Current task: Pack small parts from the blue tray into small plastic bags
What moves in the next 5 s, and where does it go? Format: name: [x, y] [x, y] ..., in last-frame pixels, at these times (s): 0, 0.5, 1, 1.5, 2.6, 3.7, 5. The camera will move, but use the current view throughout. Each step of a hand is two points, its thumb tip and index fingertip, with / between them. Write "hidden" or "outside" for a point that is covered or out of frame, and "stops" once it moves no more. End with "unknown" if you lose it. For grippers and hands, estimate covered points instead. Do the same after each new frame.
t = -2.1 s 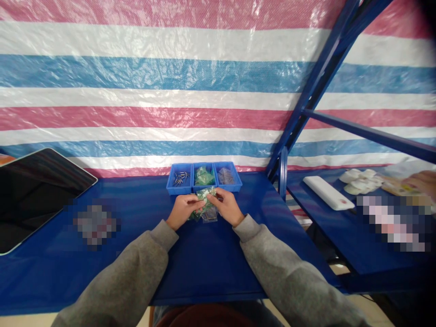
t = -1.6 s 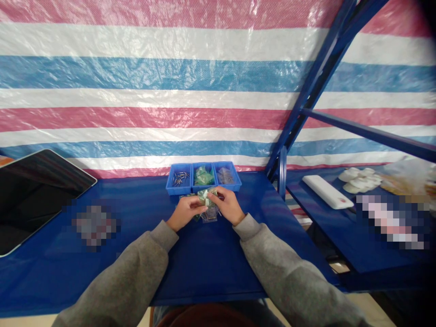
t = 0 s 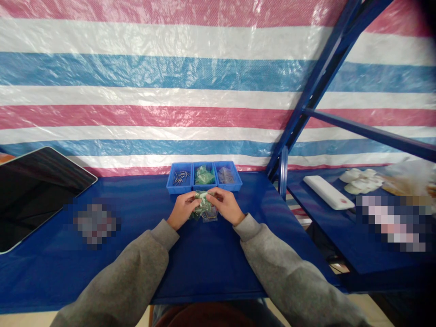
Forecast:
left hand: [202, 200]/[201, 205] [204, 200]/[206, 199] [207, 205]/[209, 197] [206, 203]/[207, 200] [205, 200]/[204, 201] [203, 197]/[203, 191] [201, 196]/[201, 194]

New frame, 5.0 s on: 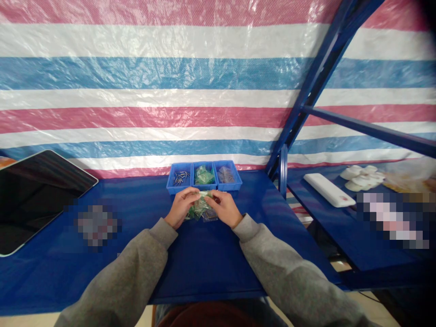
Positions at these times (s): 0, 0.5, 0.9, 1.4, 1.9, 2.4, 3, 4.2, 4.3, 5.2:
left hand: [201, 196]/[201, 194] [201, 197]/[201, 194] [202, 196]/[205, 195] [202, 197]/[204, 196] [204, 198]/[206, 197] [205, 199]/[206, 197] [202, 196]/[204, 197] [202, 197]/[204, 196] [203, 198]/[204, 197] [209, 203]/[208, 197]

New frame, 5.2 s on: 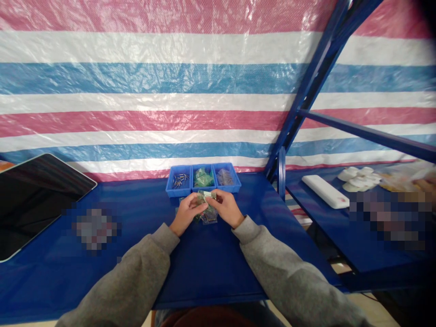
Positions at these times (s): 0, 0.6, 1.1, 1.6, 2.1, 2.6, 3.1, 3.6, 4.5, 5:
small green plastic bag with white label: [206, 197] [205, 198] [205, 197] [205, 199] [204, 197] [204, 196] [203, 196] [201, 195] [203, 197] [218, 189]
left hand: [208, 205]/[207, 199] [206, 203]/[207, 202] [202, 199]/[205, 201] [203, 200]/[206, 202] [203, 201]/[201, 207] [202, 199]/[202, 207] [202, 200]/[200, 205] [202, 200]/[198, 205] [201, 201]/[201, 202] [193, 195]/[195, 192]
right hand: [208, 199]/[208, 202] [207, 200]/[207, 203] [209, 197]/[207, 199] [208, 199]/[208, 200] [210, 195]/[209, 198] [211, 194]/[210, 199] [206, 199]/[209, 203] [206, 199]/[207, 203] [207, 199]/[209, 203] [223, 187]/[226, 194]

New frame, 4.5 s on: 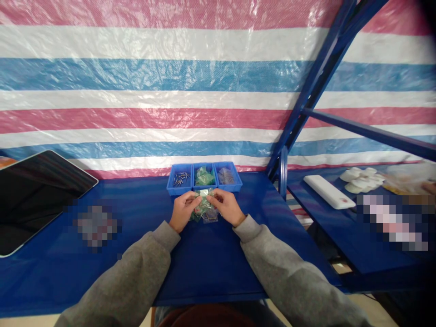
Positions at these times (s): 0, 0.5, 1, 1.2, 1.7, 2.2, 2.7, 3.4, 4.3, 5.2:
small green plastic bag with white label: [204, 195] [219, 188] [223, 184] [222, 184] hidden hidden hidden hidden hidden hidden
small clear zip bag: hidden [210, 214] [210, 214] [210, 214] [210, 214] [210, 215] [207, 198] [203, 194] stops
left hand: [202, 199]/[201, 200] [194, 193]/[196, 191] [198, 196]/[200, 196] [198, 197]/[201, 197] [196, 196]/[199, 195] [196, 196]/[199, 195] [204, 200]/[204, 198] [203, 199]/[203, 202] stops
right hand: [208, 197]/[210, 202] [224, 186]/[227, 192] [227, 181]/[229, 188] [225, 182]/[229, 188] [217, 184]/[219, 173] [213, 209]/[216, 208] [212, 194]/[212, 197] [209, 197]/[209, 201] stops

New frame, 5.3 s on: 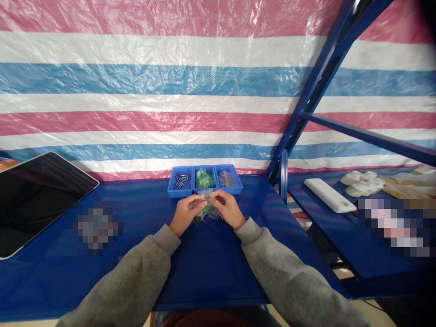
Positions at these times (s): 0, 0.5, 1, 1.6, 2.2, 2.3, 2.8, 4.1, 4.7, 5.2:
small clear zip bag: [205, 196] [207, 200] [207, 201] [206, 202] [224, 181] hidden hidden hidden hidden hidden
small dark metal screw: hidden hidden hidden hidden hidden hidden [216, 200] [205, 199] stops
left hand: [206, 205]/[206, 202] [208, 207]/[208, 209] [205, 203]/[205, 203] [203, 202]/[200, 202] [194, 195]/[194, 192] [195, 196]/[195, 194] [196, 197]/[197, 197] [203, 203]/[203, 200] [196, 195]/[192, 198] [200, 201]/[206, 198]
right hand: [210, 201]/[211, 202] [212, 200]/[212, 207] [208, 201]/[208, 204] [207, 202]/[210, 209] [226, 189]/[226, 189] [222, 198]/[221, 199] [220, 201]/[221, 201] [210, 199]/[209, 205] [214, 195]/[210, 203] [214, 196]/[210, 202]

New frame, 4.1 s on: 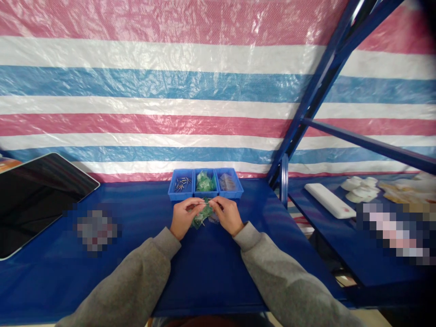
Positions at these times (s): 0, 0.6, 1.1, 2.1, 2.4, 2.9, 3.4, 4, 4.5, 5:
small green plastic bag: hidden hidden hidden hidden hidden [203, 209] [205, 211] [207, 204] [206, 199] [205, 198]
left hand: [203, 206]/[204, 203] [197, 198]/[193, 201] [201, 204]/[206, 201] [201, 205]/[201, 205] [197, 202]/[197, 202] [190, 194]/[193, 189] [206, 217]/[201, 217] [204, 206]/[203, 203] [205, 206]/[203, 208] [204, 203]/[203, 208]
right hand: [211, 203]/[209, 209] [215, 199]/[211, 206] [215, 199]/[211, 205] [209, 206]/[207, 207] [211, 204]/[207, 205] [213, 203]/[213, 206] [212, 209]/[212, 210] [217, 198]/[215, 199] [212, 201]/[211, 205] [210, 203]/[211, 208]

